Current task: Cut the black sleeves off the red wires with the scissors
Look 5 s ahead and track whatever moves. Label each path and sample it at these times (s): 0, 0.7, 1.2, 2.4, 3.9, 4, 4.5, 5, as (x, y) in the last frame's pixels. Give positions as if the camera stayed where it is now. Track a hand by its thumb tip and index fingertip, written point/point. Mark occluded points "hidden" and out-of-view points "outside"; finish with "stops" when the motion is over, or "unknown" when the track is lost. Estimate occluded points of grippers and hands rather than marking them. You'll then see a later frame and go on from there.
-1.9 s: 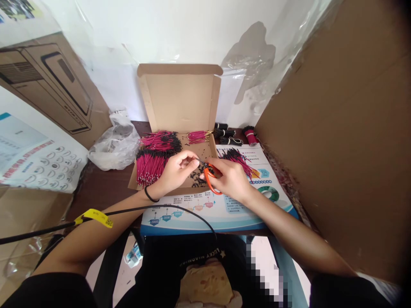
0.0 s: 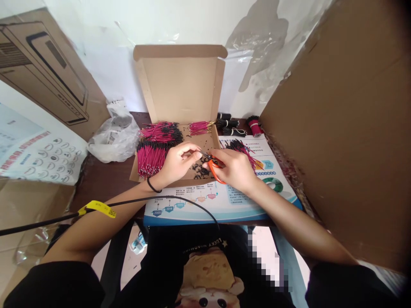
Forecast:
orange-handled scissors: (215, 165) (215, 161) (217, 161) (214, 166) (216, 161) (216, 161) (215, 165) (234, 149)
red wire with black sleeve: (199, 153) (200, 151) (199, 154) (200, 154) (202, 157) (201, 155) (208, 156) hidden
left hand: (204, 153)/(200, 155) (204, 152)/(203, 153) (204, 152)/(199, 153) (205, 155)/(200, 154) (203, 150)/(200, 153) (196, 142)/(196, 149) (200, 149)/(197, 155) (188, 141)/(188, 154)
right hand: (206, 163)/(209, 158) (207, 159)/(210, 156) (207, 159)/(210, 155) (205, 164)/(209, 158) (201, 166)/(205, 156) (201, 167)/(205, 156) (201, 166)/(204, 156) (236, 147)/(232, 141)

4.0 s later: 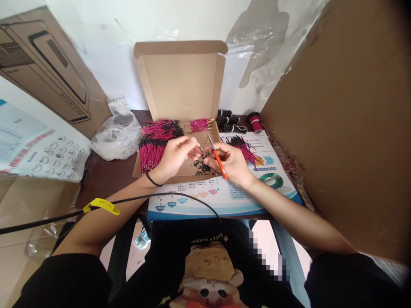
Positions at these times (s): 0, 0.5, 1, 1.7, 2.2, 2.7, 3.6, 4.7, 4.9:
orange-handled scissors: (216, 157) (216, 161) (234, 145) (219, 158) (219, 157) (218, 158) (211, 164) stops
red wire with black sleeve: hidden hidden hidden hidden (176, 149) (181, 150) (189, 161) (196, 153) (199, 152)
left hand: (197, 139)/(197, 146) (200, 145)/(198, 152) (189, 137)/(189, 150) (182, 152)/(182, 150) (181, 157)/(179, 151) (185, 153)/(192, 138) (198, 154)/(201, 137) (201, 155)/(198, 153) (202, 153)/(200, 153)
right hand: (202, 163)/(206, 152) (202, 162)/(204, 152) (236, 143)/(232, 137) (218, 155)/(216, 151) (218, 155)/(216, 151) (217, 155)/(216, 152) (202, 165)/(200, 152) (201, 164)/(202, 152) (203, 162)/(203, 150)

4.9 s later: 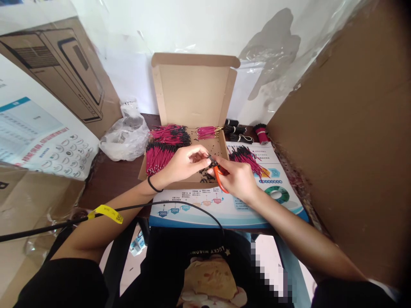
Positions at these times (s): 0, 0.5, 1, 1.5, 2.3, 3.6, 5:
left hand: (209, 161)/(207, 160) (208, 158)/(206, 165) (207, 164)/(205, 170) (207, 157)/(209, 162) (205, 155)/(204, 159) (207, 157)/(205, 160) (204, 154)/(203, 163)

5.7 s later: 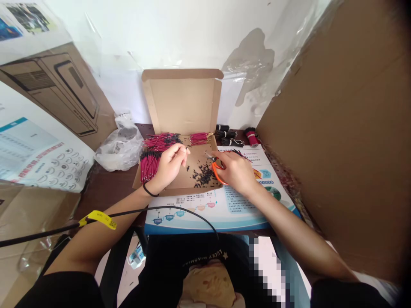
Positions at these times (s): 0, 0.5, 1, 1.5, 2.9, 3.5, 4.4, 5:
orange-handled scissors: (216, 166) (209, 167) (211, 163) (211, 162) (210, 160) (208, 164) (210, 161) (211, 169)
red wire with black sleeve: (187, 149) (196, 159) (201, 165) (202, 167) (201, 166) (194, 157) (201, 168) (199, 168)
left hand: (186, 148)/(188, 155) (196, 157)/(197, 162) (202, 165)/(201, 172) (203, 169)/(200, 176) (201, 169)/(201, 174) (194, 155)/(196, 160) (201, 168)/(201, 176) (201, 168)/(199, 175)
right hand: (217, 163)/(213, 152) (219, 165)/(204, 158) (208, 166)/(202, 166) (207, 167)/(203, 171) (213, 163)/(209, 171) (207, 171)/(205, 175) (207, 167)/(202, 169) (214, 167)/(206, 165)

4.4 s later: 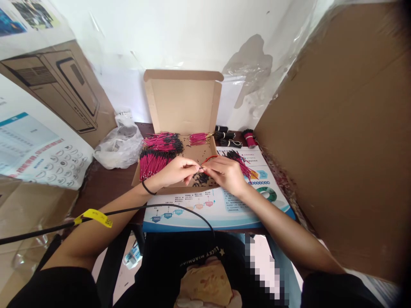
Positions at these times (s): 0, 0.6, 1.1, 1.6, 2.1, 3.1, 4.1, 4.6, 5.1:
orange-handled scissors: (209, 161) (209, 169) (213, 163) (213, 166) (210, 169) (216, 172) (212, 179) stops
red wire with black sleeve: (200, 168) (198, 168) (196, 167) (198, 171) (200, 173) (195, 169) (194, 173) stops
left hand: (200, 168)/(200, 176) (200, 168)/(198, 175) (199, 167)/(198, 172) (200, 172)/(199, 176) (202, 174)/(201, 178) (196, 169)/(199, 173) (194, 173)/(195, 177) stops
right hand: (206, 167)/(200, 169) (212, 167)/(205, 165) (218, 165)/(209, 157) (202, 169)/(207, 160) (203, 170)/(205, 161) (216, 166)/(213, 162) (211, 174)/(211, 173) stops

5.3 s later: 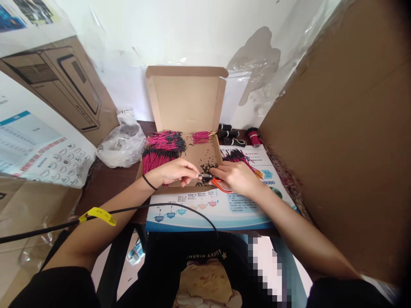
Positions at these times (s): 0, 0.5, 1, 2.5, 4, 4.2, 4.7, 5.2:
orange-handled scissors: (215, 181) (215, 181) (214, 182) (216, 182) (224, 154) stops
red wire with black sleeve: (198, 175) (198, 175) (198, 176) (199, 174) (203, 163) stops
left hand: (199, 176)/(197, 180) (197, 175)/(199, 180) (196, 176)/(199, 181) (200, 171)/(202, 177) (206, 166)/(204, 171) (207, 166)/(205, 173) (206, 166)/(205, 173) (205, 170)/(204, 163)
right hand: (214, 176)/(213, 175) (211, 180)/(214, 176) (210, 181)/(213, 175) (214, 178)/(214, 175) (204, 163)/(203, 165) (204, 163)/(204, 165) (206, 164)/(205, 165) (207, 169)/(207, 169)

